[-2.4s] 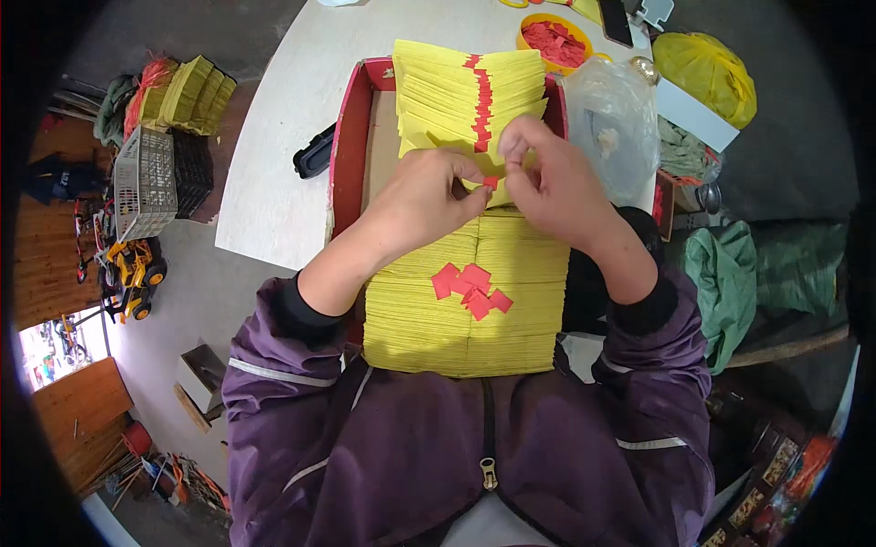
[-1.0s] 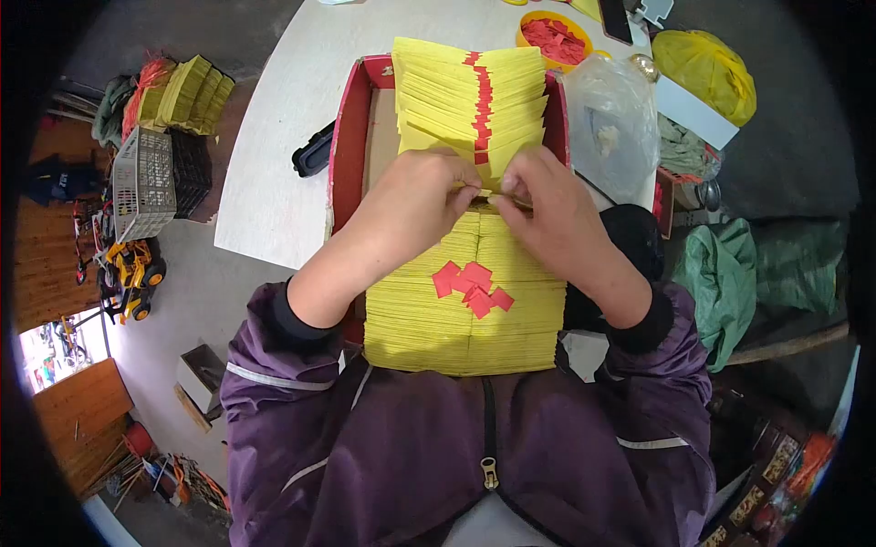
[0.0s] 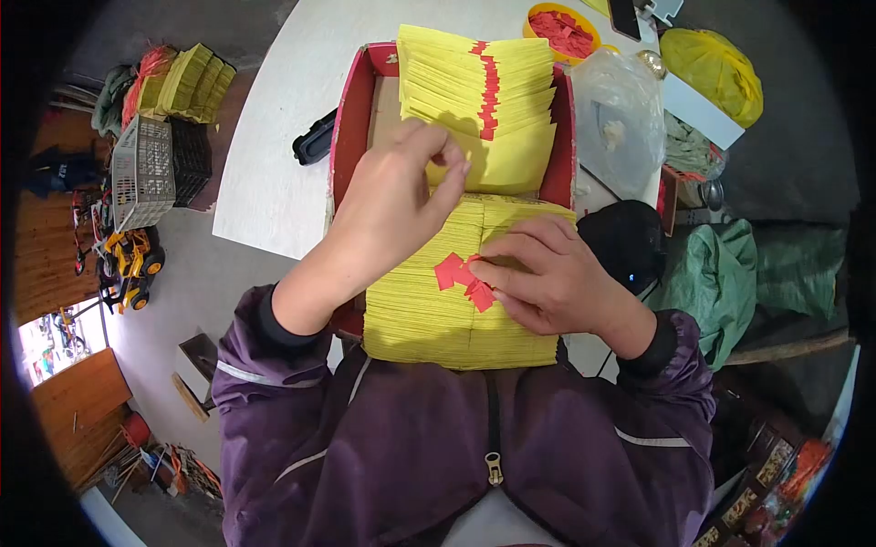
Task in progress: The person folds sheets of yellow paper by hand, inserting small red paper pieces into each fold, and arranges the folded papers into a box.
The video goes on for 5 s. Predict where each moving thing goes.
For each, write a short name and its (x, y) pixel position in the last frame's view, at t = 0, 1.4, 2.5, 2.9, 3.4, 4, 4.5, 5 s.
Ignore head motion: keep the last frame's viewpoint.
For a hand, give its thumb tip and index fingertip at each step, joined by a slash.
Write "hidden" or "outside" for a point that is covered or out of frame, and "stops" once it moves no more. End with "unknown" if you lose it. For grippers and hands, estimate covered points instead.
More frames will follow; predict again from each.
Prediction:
yellow paper sheet: hidden hidden hidden hidden (476, 182) (483, 178) (496, 180) (494, 164)
small red paper piece: (475, 260) (520, 144) (497, 158) (490, 171) hidden hidden hidden hidden
left hand: (446, 170)/(450, 161) (468, 184)/(467, 164) (480, 166)/(482, 162) (472, 172)/(477, 161) (456, 182)/(456, 167) (464, 171)/(466, 167) (481, 186)/(480, 182) (462, 159)/(460, 143)
right hand: (507, 288)/(482, 270) (540, 156)/(539, 162) (511, 173)/(516, 143) (512, 192)/(514, 171) (498, 195)/(504, 192) (510, 202)/(509, 176) (525, 175)/(522, 139) (605, 168)/(622, 146)

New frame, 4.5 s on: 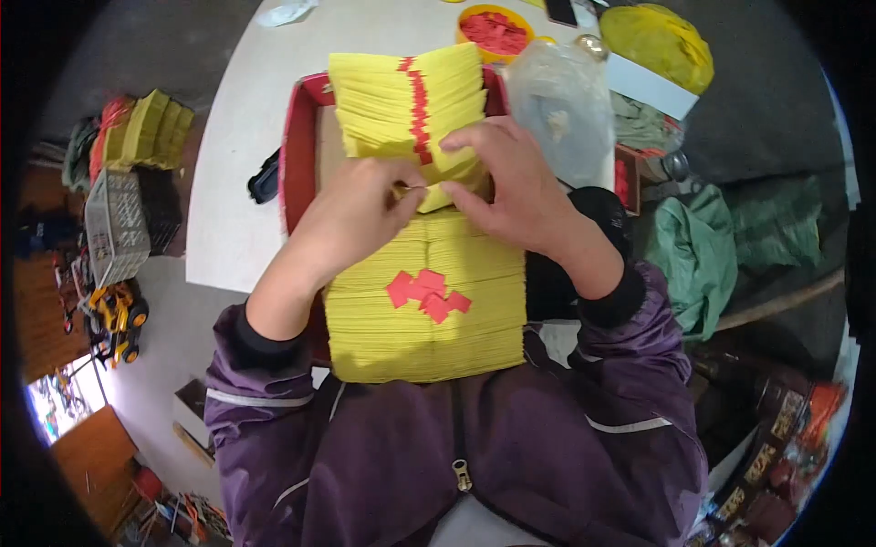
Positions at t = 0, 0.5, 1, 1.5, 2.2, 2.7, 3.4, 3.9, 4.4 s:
yellow paper sheet: (431, 193) (428, 177) (409, 180) (409, 180) (409, 180) (421, 175) (426, 194) stops
small red paper piece: (458, 302) (458, 302) (457, 301) (448, 275) (469, 225) (465, 156) (435, 186) (426, 179) (427, 183)
left hand: (419, 201)/(419, 197) (398, 178)/(396, 162) (386, 187)/(388, 175) (433, 305)/(447, 300) (406, 254)/(412, 234) (397, 173)/(388, 147) (417, 202)/(417, 190) (409, 194)/(408, 189) (411, 193)/(412, 182)
right hand: (462, 183)/(452, 149) (555, 160)/(570, 135) (491, 307)/(467, 298) (480, 291)/(452, 282) (467, 245)/(465, 235) (468, 167)/(471, 162) (456, 173)/(441, 182) (446, 181)/(440, 162) (444, 191)/(448, 159)

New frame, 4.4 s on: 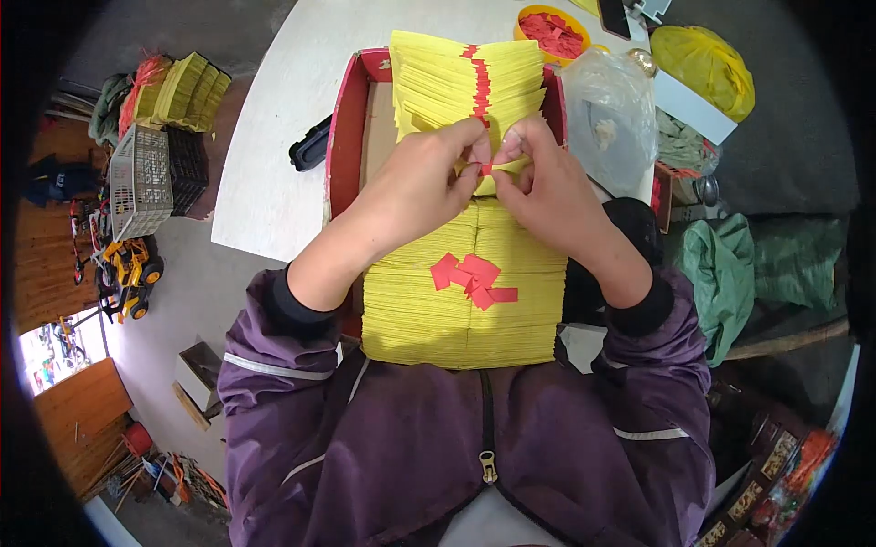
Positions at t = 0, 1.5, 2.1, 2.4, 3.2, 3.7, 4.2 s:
yellow paper sheet: (483, 179) (486, 157) hidden hidden hidden hidden hidden
yellow paper sheet: hidden (481, 181) (492, 174) (485, 169) (470, 165) (470, 165) (476, 170)
small red paper piece: hidden hidden hidden hidden (495, 257) (506, 228) (531, 191)
left hand: (470, 177)/(473, 167) (462, 169)/(462, 166) (469, 180)/(468, 177) (461, 168)/(454, 153) (469, 252)/(482, 244) (486, 258)/(499, 240) (441, 157)/(442, 139)
right hand: (501, 181)/(509, 149) (506, 199)/(503, 174) (559, 151)/(566, 117) (600, 163)/(617, 142) (522, 289)/(498, 267) (517, 261)/(508, 240) (532, 202)/(530, 192)

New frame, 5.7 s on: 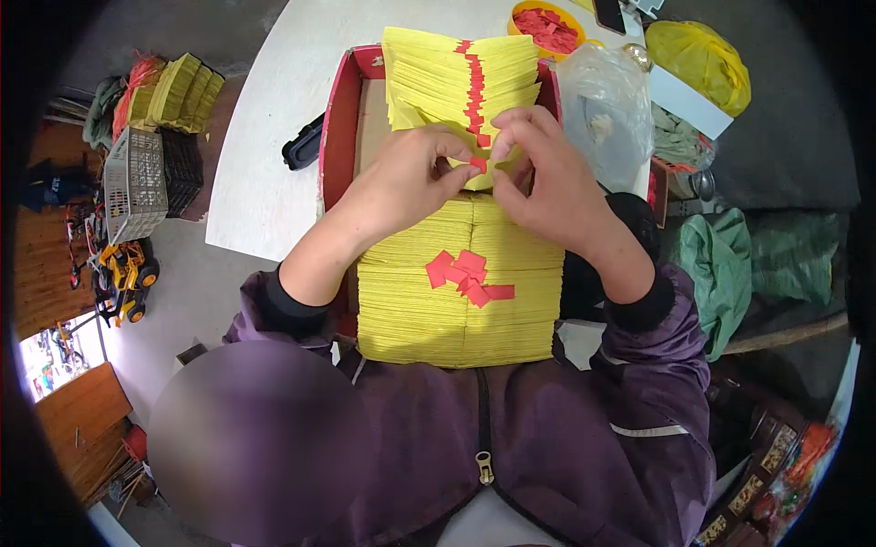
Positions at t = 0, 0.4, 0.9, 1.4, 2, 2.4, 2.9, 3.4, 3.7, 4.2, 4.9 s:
yellow paper sheet: (476, 175) (476, 181) (480, 176) (482, 180) (467, 155) hidden hidden hidden hidden hidden hidden
small red paper piece: hidden hidden hidden hidden hidden hidden hidden (465, 250) (463, 255) (518, 211) (496, 152)
left hand: (461, 177)/(462, 173) (465, 183)/(465, 178) (459, 176)/(467, 164) (462, 181)/(469, 166) (443, 193)/(447, 181) (449, 167)/(451, 170) (458, 181)/(453, 178) (439, 222)/(439, 206) (449, 283)/(466, 278) (456, 168)/(450, 150) (442, 167)/(442, 153)
right hand: (497, 180)/(505, 163) (491, 185)/(498, 166) (497, 182)/(504, 155) (506, 194)/(507, 168) (492, 186)/(490, 176) (501, 203)/(499, 177) (503, 186)/(492, 164) (503, 273)/(466, 257) (499, 270)/(469, 257) (524, 227)/(524, 218) (508, 161)/(508, 154)

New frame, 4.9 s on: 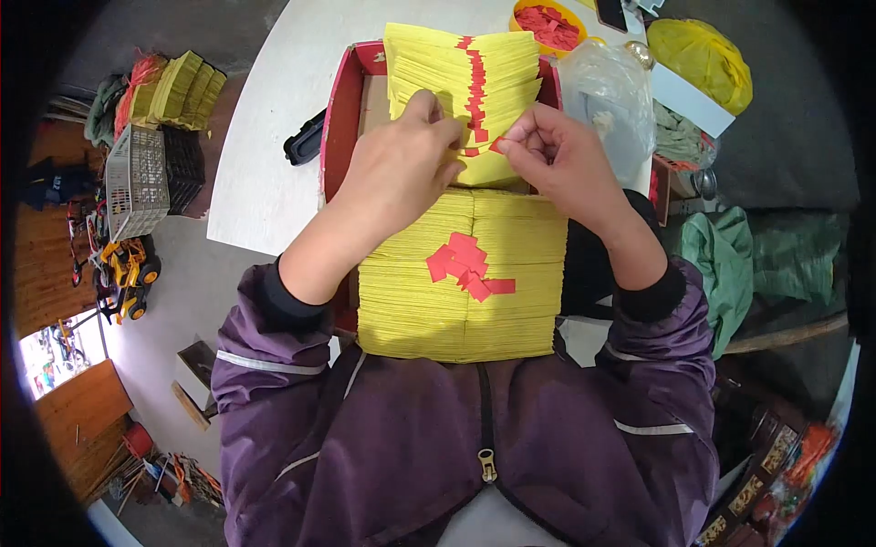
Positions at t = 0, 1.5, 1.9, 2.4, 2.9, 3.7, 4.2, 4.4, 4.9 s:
yellow paper sheet: hidden hidden hidden hidden (465, 169) (476, 172) (484, 165) (482, 162) (473, 161)
small red paper piece: (497, 145) (480, 165) (480, 152) (478, 165) hidden hidden hidden hidden hidden
left hand: (443, 160)/(443, 146) (462, 181)/(461, 173) (459, 167)/(464, 159) (458, 168)/(463, 154) (445, 168)/(443, 158) (458, 161)/(454, 163) (471, 177)/(463, 171) (458, 170)/(453, 160) (442, 149)/(437, 136)
right hand: (509, 154)/(509, 147) (507, 165)/(492, 160) (494, 167)/(497, 142) (497, 180)/(497, 165) (488, 183)/(496, 183) (497, 189)/(496, 162) (531, 153)/(537, 112) (591, 156)/(603, 128) (577, 217)/(577, 194)

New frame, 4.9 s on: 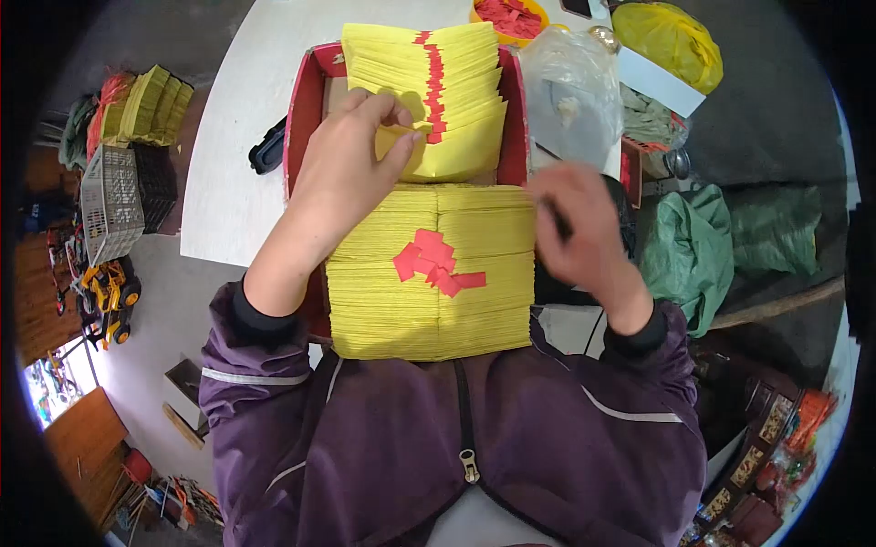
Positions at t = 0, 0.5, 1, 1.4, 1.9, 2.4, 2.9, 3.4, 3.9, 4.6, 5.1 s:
yellow paper sheet: hidden hidden hidden hidden hidden hidden hidden hidden (428, 178) (441, 164) (433, 149)
small red paper piece: (472, 280) (476, 264) (473, 207) (490, 180) (454, 135) (441, 158) (438, 147) (433, 157) hidden hidden hidden
left hand: (401, 146)/(396, 134) (429, 232)/(442, 222) (458, 266)/(478, 224) (399, 151)/(401, 129) (417, 173)/(417, 154) (422, 176)/(423, 167) (412, 164)/(417, 155) (417, 163)/(423, 148) (411, 198)/(410, 190) (423, 171)/(420, 170) (395, 161)/(396, 151)
right hand: (544, 204)/(542, 180) (506, 297)/(476, 273) (482, 244)/(476, 215) (486, 194)/(484, 186) (480, 145)/(467, 146) (459, 155)/(444, 151) (451, 161)/(451, 136) (461, 180)/(453, 163) (459, 170)/(452, 160) (455, 159)/(448, 137) (466, 264)/(429, 249)

